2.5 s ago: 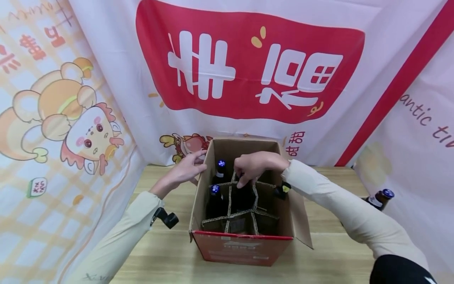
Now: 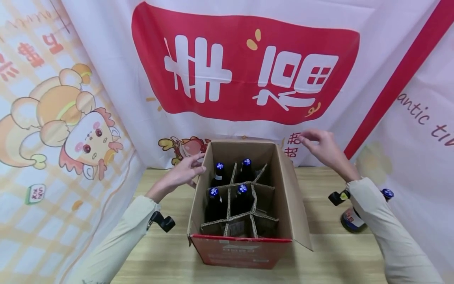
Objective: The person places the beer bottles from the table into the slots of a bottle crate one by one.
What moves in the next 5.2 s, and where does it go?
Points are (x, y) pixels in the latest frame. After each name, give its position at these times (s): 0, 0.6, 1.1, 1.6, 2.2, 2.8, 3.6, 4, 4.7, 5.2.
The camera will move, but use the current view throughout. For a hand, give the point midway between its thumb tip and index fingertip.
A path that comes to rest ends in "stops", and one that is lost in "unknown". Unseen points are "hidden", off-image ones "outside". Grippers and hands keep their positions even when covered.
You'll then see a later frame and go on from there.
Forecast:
brown beer bottle with blue cap: (362, 213) (357, 208) (355, 205) (327, 186) (325, 191) (329, 189) (330, 166) (321, 149) (263, 178) (240, 205)

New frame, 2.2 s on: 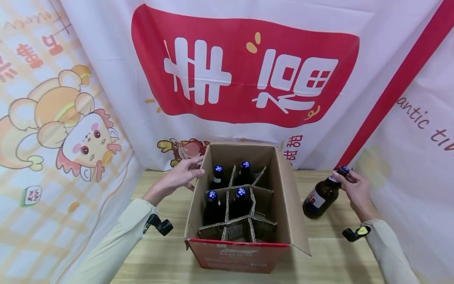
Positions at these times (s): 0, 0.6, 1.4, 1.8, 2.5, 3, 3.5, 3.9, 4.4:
brown beer bottle with blue cap: (324, 194) (329, 193) (330, 171) (321, 154) (261, 185) (238, 210) (236, 217) (232, 220) (233, 229)
right hand: (329, 172) (329, 166) (334, 142) (328, 127) (263, 150) (231, 174) (227, 189) (226, 198) (230, 215)

